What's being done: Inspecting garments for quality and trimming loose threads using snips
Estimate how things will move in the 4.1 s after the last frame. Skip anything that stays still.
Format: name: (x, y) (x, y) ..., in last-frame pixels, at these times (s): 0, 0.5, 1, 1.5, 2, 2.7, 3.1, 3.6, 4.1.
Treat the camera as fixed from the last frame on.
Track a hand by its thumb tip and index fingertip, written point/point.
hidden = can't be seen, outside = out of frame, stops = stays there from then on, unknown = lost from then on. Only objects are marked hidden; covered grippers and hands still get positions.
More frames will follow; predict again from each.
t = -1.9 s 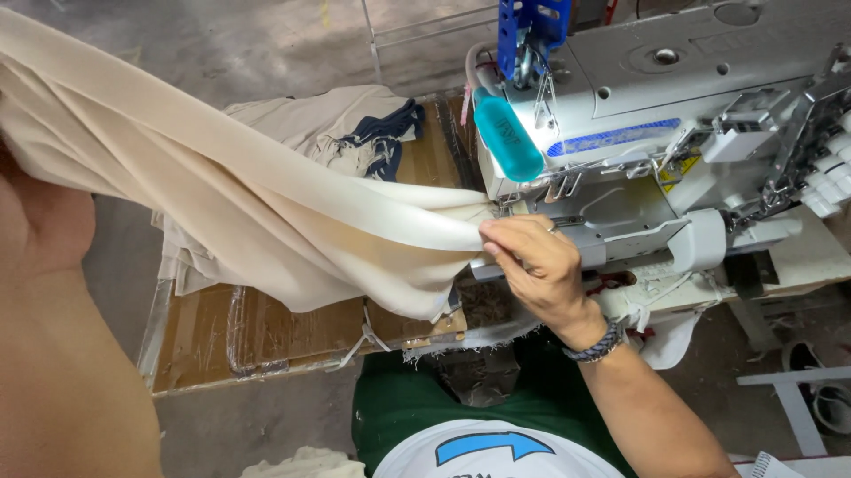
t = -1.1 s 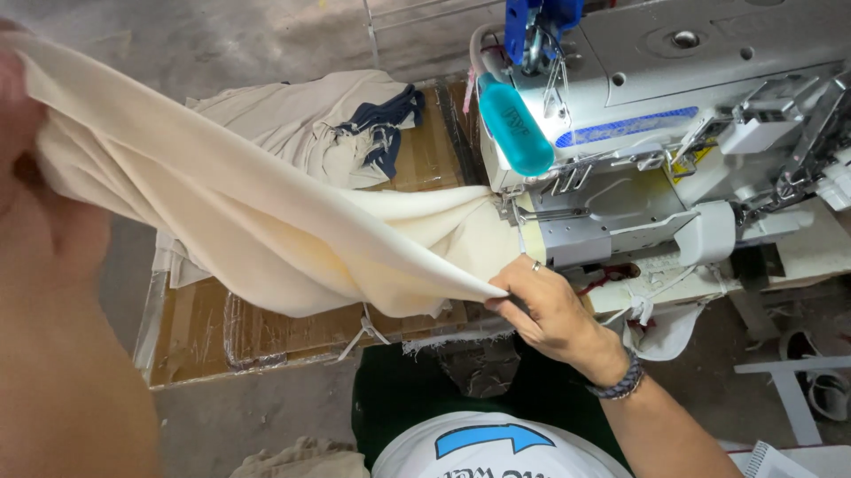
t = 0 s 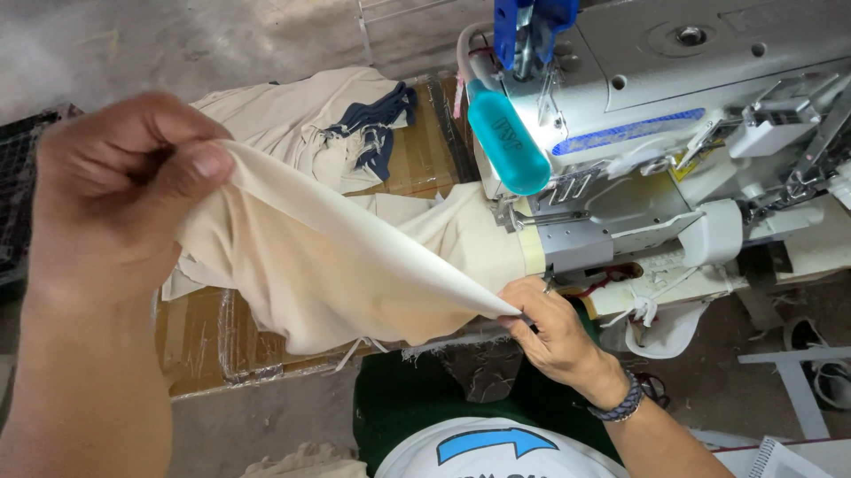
cream T-shirt with navy trim: (352, 272) (384, 276) (401, 286) (414, 300) (403, 241) (395, 234) (418, 280) stops
left hand: (226, 154)/(226, 162) (346, 167)/(303, 168) (396, 224)/(388, 227) (442, 266)/(440, 265) (490, 303)/(477, 298) (491, 306)/(481, 244) (403, 270)/(415, 260) (472, 404)/(471, 382) (354, 258)/(384, 256)
right hand: (503, 315)/(493, 309) (499, 314)/(496, 303) (504, 314)/(499, 305) (501, 310)/(501, 308) (504, 310)/(499, 306) (513, 281)/(511, 278) (514, 269)/(512, 266) (518, 257)/(509, 264) (521, 263)/(504, 263)

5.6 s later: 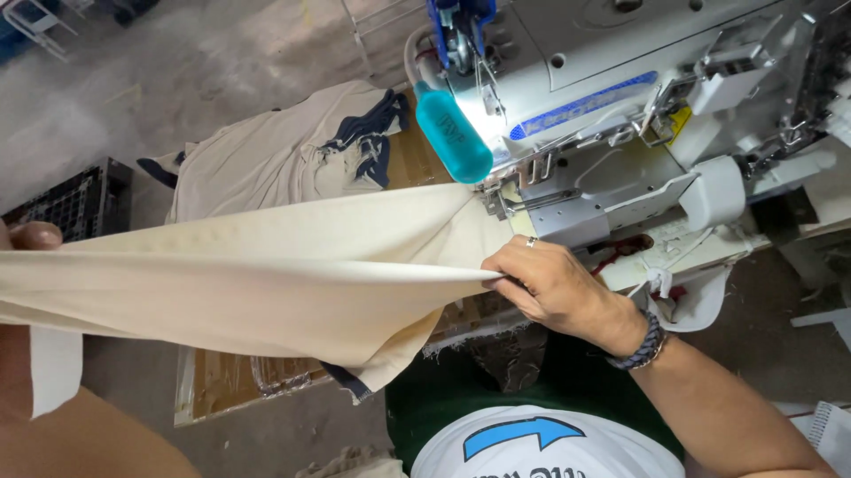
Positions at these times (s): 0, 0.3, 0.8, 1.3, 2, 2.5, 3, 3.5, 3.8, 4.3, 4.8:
cream T-shirt with navy trim: (306, 285) (308, 281) (342, 280) (381, 273) (409, 279) (422, 250) (402, 247) (387, 254) (386, 251) (374, 251) (374, 258)
left hand: outside/(6, 280) (0, 269)/(12, 292) (120, 237)/(153, 228) (296, 231)/(292, 252) (363, 220)/(362, 217) (443, 273)/(448, 278) (492, 296)/(491, 289) (482, 287)/(487, 245) (474, 274)/(484, 238) (465, 264)/(476, 224) (477, 253)/(474, 211)
right hand: (485, 281)/(485, 279) (496, 281)/(488, 280) (499, 300)/(498, 290) (499, 301)/(496, 292) (492, 297)/(490, 287) (496, 289)/(497, 293) (493, 297)/(498, 296) (513, 276)/(511, 272) (511, 268)/(507, 267) (504, 249)/(500, 248) (498, 235)/(497, 229)

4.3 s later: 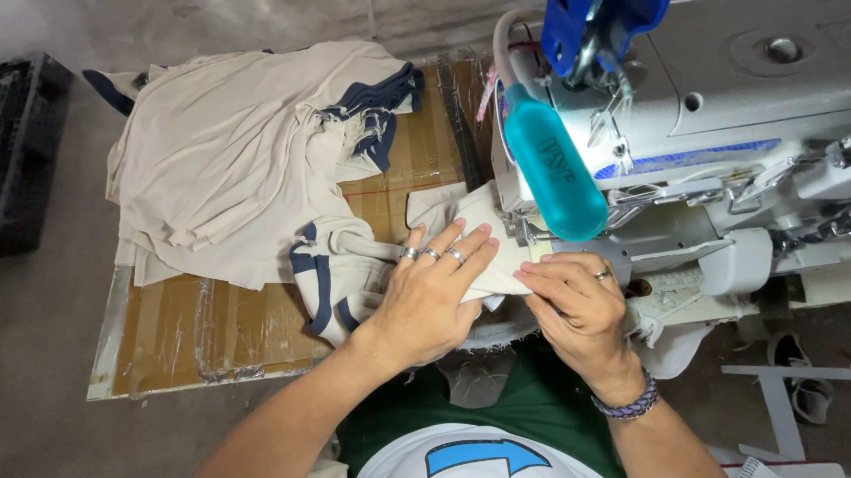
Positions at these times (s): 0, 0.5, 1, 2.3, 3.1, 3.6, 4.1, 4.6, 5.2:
cream T-shirt with navy trim: (386, 266) (383, 271) (383, 283) outside outside stops
cream T-shirt with navy trim: (233, 153) (233, 153) (233, 153) (233, 153) (216, 188) (211, 186) (284, 291) (328, 286) (314, 275)
left hand: (475, 290)/(496, 248) (488, 278)/(494, 230) (480, 261)/(496, 233) unknown
right hand: (522, 283)/(519, 281) (519, 267)/(520, 260) (542, 285)/(541, 280) outside (503, 417)/(495, 407) (530, 395)/(522, 383) (421, 457)/(395, 422) (542, 370)/(536, 351) (401, 411)/(374, 353)

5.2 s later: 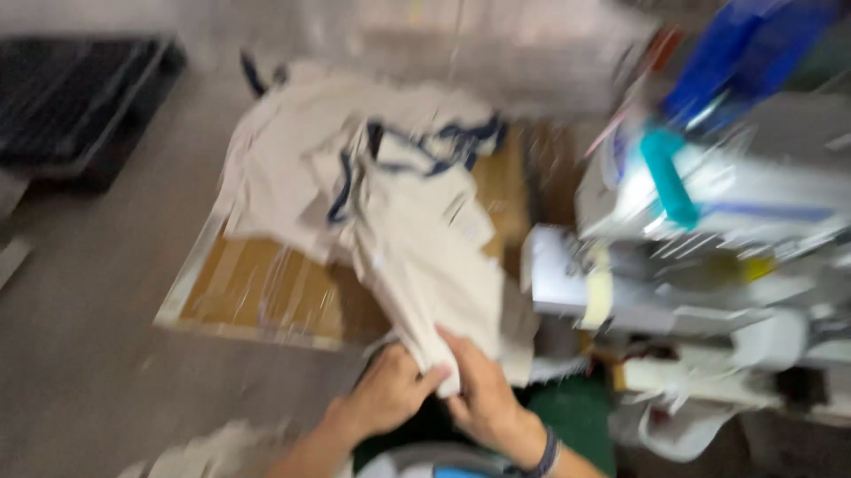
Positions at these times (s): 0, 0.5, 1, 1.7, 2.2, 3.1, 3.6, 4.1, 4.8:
cream T-shirt with navy trim: (419, 246) (434, 251) (457, 333) (413, 276) (424, 261) (431, 253) (425, 242) (448, 248) (414, 254)
left hand: (446, 368)/(431, 374) (477, 377)/(474, 367) (326, 232)/(356, 219) (416, 246)/(411, 221) (489, 354)/(491, 335) (432, 289)/(437, 295) (453, 364)/(475, 327) (397, 322)/(432, 317) (358, 333)/(378, 339)
right hand: (450, 388)/(440, 330) (491, 381)/(485, 351) outside (522, 320)/(500, 316) (510, 326)/(468, 315) (511, 315)/(500, 322) (506, 322)/(502, 315) (516, 342)/(513, 327) (513, 339)/(497, 336)

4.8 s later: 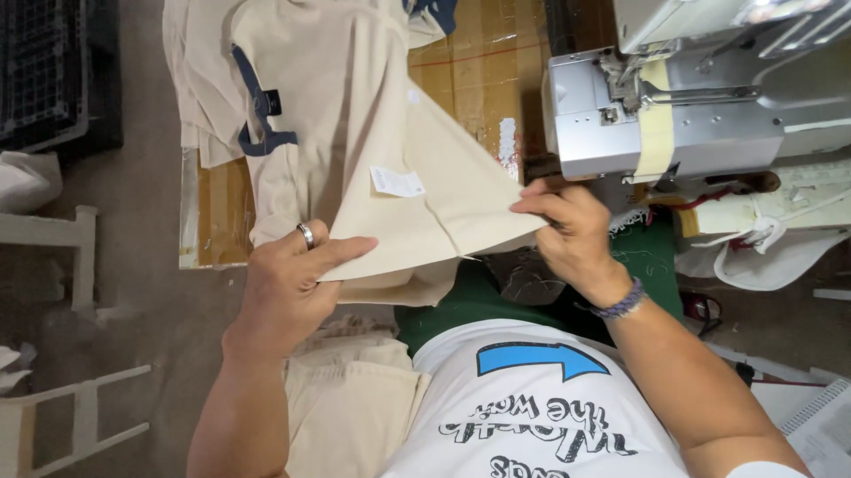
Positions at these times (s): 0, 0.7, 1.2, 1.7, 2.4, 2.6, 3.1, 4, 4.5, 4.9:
cream T-shirt with navy trim: (359, 146) (358, 147) (358, 149) (360, 149) (361, 147) (361, 144) (362, 136) (347, 144) (438, 206) (458, 184)
left hand: (341, 253)/(364, 256) (412, 260)/(422, 249) (424, 250)/(405, 259) (413, 243)/(403, 256) (413, 248)/(413, 245) (410, 245)/(408, 242) (502, 265)/(489, 209) (464, 293)/(463, 259) (516, 156)/(512, 169) (582, 80)/(565, 85)
right hand: (540, 210)/(518, 212) (483, 254)/(467, 233) (469, 235)/(475, 237) (462, 231)/(481, 234) (466, 239)/(466, 235) (468, 237)/(469, 232) (529, 205)/(518, 206) (527, 223)/(516, 228) (609, 227)/(583, 241) (660, 190)/(650, 164)

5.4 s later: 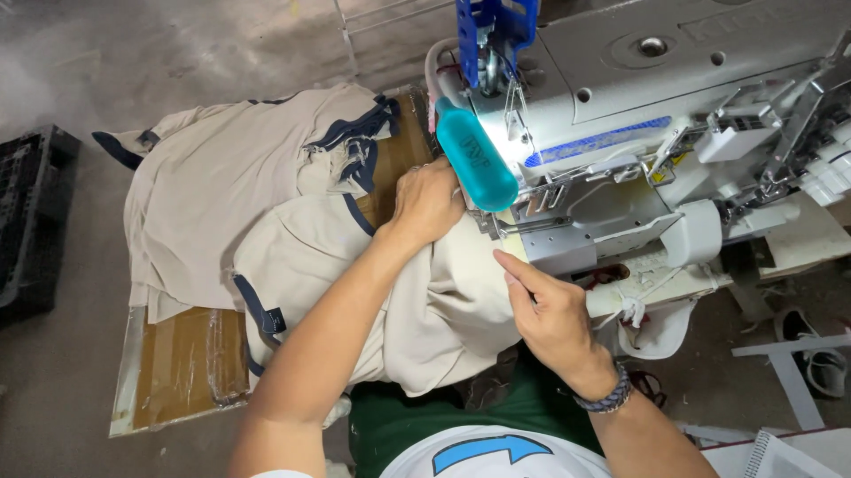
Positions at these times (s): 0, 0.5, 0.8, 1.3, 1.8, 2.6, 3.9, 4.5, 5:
left hand: (460, 189)/(456, 191) (460, 193)/(464, 196) (454, 186)/(457, 183) (466, 367)/(467, 333) (443, 380)/(458, 359) (438, 397)/(426, 391) (441, 368)/(444, 364) (438, 374)/(445, 368) (431, 387)/(443, 387)
right hand: (514, 278)/(496, 256) (515, 281)/(497, 261) (507, 275)/(490, 256) (485, 360)/(477, 344) (502, 367)/(498, 347) (457, 394)/(466, 388) (470, 381)/(472, 374) (468, 377)/(465, 373) (475, 371)/(471, 371)

